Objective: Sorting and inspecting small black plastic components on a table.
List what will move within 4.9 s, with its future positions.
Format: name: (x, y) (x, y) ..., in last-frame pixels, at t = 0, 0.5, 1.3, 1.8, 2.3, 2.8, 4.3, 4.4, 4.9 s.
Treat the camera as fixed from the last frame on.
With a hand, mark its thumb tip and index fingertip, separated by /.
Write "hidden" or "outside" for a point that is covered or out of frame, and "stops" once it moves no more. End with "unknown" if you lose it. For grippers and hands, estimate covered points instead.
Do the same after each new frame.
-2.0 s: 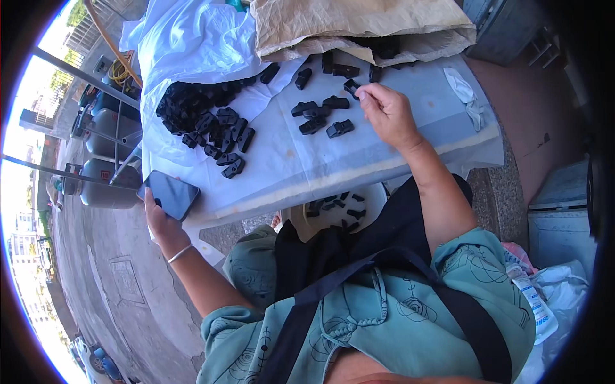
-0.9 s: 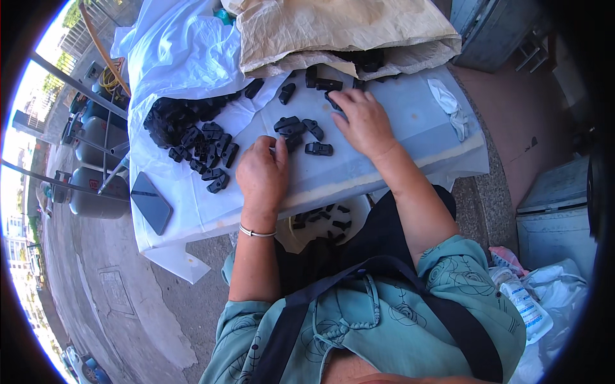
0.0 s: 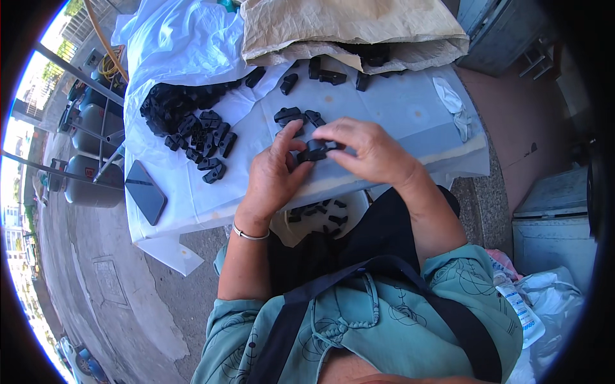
black plastic buckle frame: (330, 146) (303, 158) (322, 162) (322, 162) (317, 175) (308, 190) stops
black plastic buckle insert: hidden hidden (289, 132) (307, 153) (299, 155) (319, 166) stops
black plastic buckle frame: (362, 81) (362, 81) (352, 92) (332, 122) (304, 153) hidden hidden hidden hidden
black plastic buckle frame: (332, 78) (332, 78) (332, 78) (332, 78) (332, 78) (332, 78) (298, 136) (295, 137) (309, 148)
left hand: (306, 167)/(298, 124) (298, 169)/(291, 131) (288, 148)/(286, 127) (302, 162)/(302, 139) (304, 166)/(293, 123) (298, 144)/(304, 124) (292, 146)/(286, 119) (285, 139)/(285, 116) (290, 133)/(293, 114)
right hand: (330, 155)/(316, 138) (317, 164)/(301, 153) (366, 100)/(353, 85) (348, 122)/(335, 103) (314, 163)/(300, 145) (331, 112)/(326, 89) (314, 146)/(300, 134) (313, 151)/(298, 137) (327, 132)/(310, 117)

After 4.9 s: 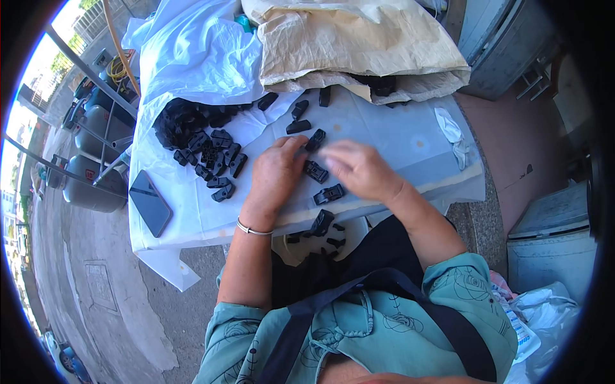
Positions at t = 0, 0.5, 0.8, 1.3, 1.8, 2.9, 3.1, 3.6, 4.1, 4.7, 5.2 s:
brown paper sack: (359, 46) (359, 46) (355, 30) (340, 27) (344, 34) (352, 35) (358, 32) (366, 45) stops
black plastic buckle frame: (325, 96) (335, 135) (297, 147) (297, 147) (297, 147) (297, 147) (297, 147) (297, 147) (297, 147) hidden hidden
black plastic buckle insert: (315, 140) (312, 144) (312, 152) (318, 162) (310, 168) (308, 167) (308, 167) (308, 167) hidden hidden hidden
black plastic buckle frame: hidden hidden hidden hidden hidden (364, 161) (364, 161) (364, 161) (356, 160) (350, 166) (344, 169)
left hand: (301, 155)/(305, 137) (315, 153)/(319, 140) (312, 149)/(313, 144) (326, 168)/(318, 149) (315, 171)/(315, 157) (207, 93)/(199, 80) (213, 90)/(206, 75) (248, 107)/(225, 80) (341, 200)/(326, 160) (323, 183)/(314, 163) (322, 263)/(317, 247)
right hand: (336, 156)/(322, 141) (346, 137)/(334, 120) (407, 81)/(403, 68) (331, 1)/outside (350, 33)/(362, 9) (339, 51)/(344, 31) (339, 57)/(341, 41) (388, 112)/(384, 100) (354, 168)/(353, 150) (354, 154)/(345, 142) (345, 173)/(344, 155)

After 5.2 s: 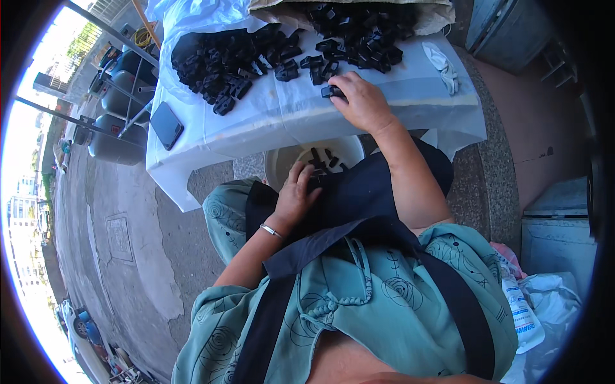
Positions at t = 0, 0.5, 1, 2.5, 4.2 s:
white plastic bucket: (315, 163) (312, 186) (313, 190) (311, 181) (311, 181)
black plastic buckle frame: (332, 92) (337, 97) (337, 94) (307, 86) hidden
left hand: (318, 192)/(313, 174) (326, 233)/(323, 232) (307, 246)/(309, 243) (292, 107)/(286, 81) (281, 114)/(269, 77)
right hand: (334, 97)/(332, 81) (337, 101)/(338, 85) (336, 99)/(338, 83) (314, 96)/(305, 77) (289, 105)/(275, 93)

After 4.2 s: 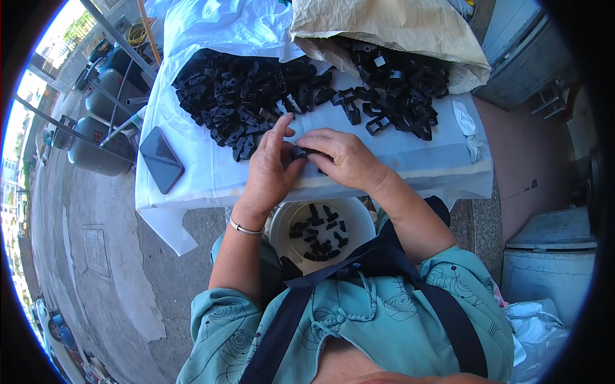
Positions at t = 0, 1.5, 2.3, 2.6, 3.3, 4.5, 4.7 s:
black plastic buckle: (302, 153) (308, 160) (308, 160) (308, 160) (320, 177) hidden hidden
black plastic buckle frame: hidden (360, 125) (343, 136) (354, 127) (337, 162) (331, 150) (331, 150)
black plastic buckle insert: hidden (245, 147) (259, 143) (270, 145) (306, 150) hidden hidden
black plastic buckle frame: hidden hidden hidden hidden hidden (360, 106) (339, 121)
left hand: (300, 162)/(294, 119) (259, 154)/(247, 140) (255, 150)/(252, 141) (264, 156)/(260, 151) (304, 161)/(303, 139) (301, 143)/(298, 137) (303, 149)/(297, 139)
right hand: (313, 156)/(300, 140) (364, 138)/(362, 126) (341, 140)/(345, 129) (354, 128)/(360, 124) (341, 165)/(333, 145) (352, 128)/(348, 112) (347, 133)/(341, 119)

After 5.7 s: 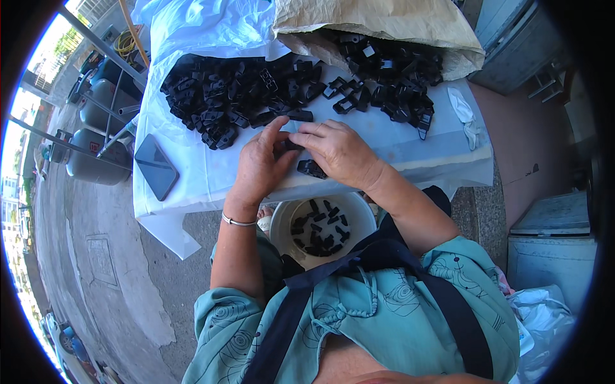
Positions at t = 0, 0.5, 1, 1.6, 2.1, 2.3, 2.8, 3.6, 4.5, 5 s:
black plastic buckle frame: (311, 169) (306, 181) (306, 181) (306, 181) hidden hidden hidden hidden hidden hidden
black plastic buckle frame: (293, 143) (307, 169) stops
black plastic buckle insert: (301, 116) (303, 117) (301, 138) (290, 143) hidden hidden hidden hidden hidden hidden
black plastic buckle frame: hidden (342, 106) (325, 130) (301, 142) (310, 148) (326, 147) (326, 147) (320, 163) (318, 174) (318, 174)
black plastic buckle insert: hidden hidden (260, 121) (260, 121) (262, 121) (273, 125) (290, 123) (287, 137) hidden hidden
black plastic buckle frame: hidden hidden (364, 96) (364, 96) (364, 96) (368, 93) (328, 124) (298, 135) (316, 143) (316, 143)
black plastic buckle frame: hidden hidden hidden hidden hidden hidden (337, 96) (337, 96) (332, 96) (335, 113)
left hand: (293, 154)/(288, 120) (297, 125)/(299, 112) (294, 150)/(291, 133) (297, 152)/(293, 121) (265, 129)/(258, 116) (275, 128)/(268, 115) (289, 128)/(284, 117) (299, 147)/(292, 112) (288, 128)/(288, 111) (298, 139)/(301, 116)
right hand: (308, 150)/(293, 137) (349, 117)/(344, 99) (333, 127)/(335, 119) (313, 152)/(299, 132) (317, 154)/(313, 127) (358, 100)/(365, 92) (336, 129)/(332, 115) (311, 140)/(300, 130) (338, 111)/(333, 88) (339, 120)/(329, 98)

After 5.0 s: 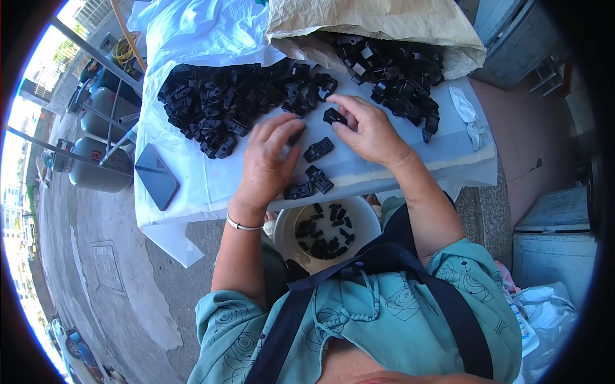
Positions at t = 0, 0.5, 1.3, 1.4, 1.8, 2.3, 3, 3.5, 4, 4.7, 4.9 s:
black plastic buckle frame: (318, 150) (318, 150) (318, 150) (318, 150) (318, 150) (325, 189) hidden hidden hidden hidden hidden
black plastic buckle frame: (334, 117) (304, 142) (325, 144) (325, 144) (325, 144) (316, 155) (324, 187) stops
black plastic buckle frame: hidden hidden (326, 95) (321, 108) (323, 114) (299, 135) (324, 162) stops
black plastic buckle insert: hidden hidden (299, 109) (296, 109) (287, 127) (288, 139) hidden hidden hidden hidden hidden
black plastic buckle insert: hidden hidden hidden hidden hidden hidden (307, 134) (311, 132) (311, 132) (318, 154) (313, 159)
black plastic buckle frame: hidden hidden hidden hidden hidden hidden hidden (365, 77) (341, 117) (303, 134) (309, 135)
black plastic buckle insert: hidden hidden hidden hidden hidden hidden hidden (288, 101) (295, 121) (290, 135) hidden
left hand: (297, 145)/(300, 122) (303, 154)/(296, 113) (295, 124)/(293, 107) (293, 123)/(289, 110) (288, 130)/(279, 114) (298, 146)/(293, 115) (298, 134)/(296, 126) (283, 113)/(285, 94) (294, 129)/(292, 109) (300, 143)/(298, 109) (287, 140)/(287, 115)
right hand: (339, 123)/(328, 102) (316, 146)/(303, 130) (333, 105)/(324, 85) (332, 116)/(326, 96) (327, 124)/(323, 105) (309, 157)/(304, 130) (320, 137)/(317, 111) (368, 80)/(366, 63) (353, 111)/(347, 102) (316, 143)/(303, 125) (316, 151)/(309, 129)

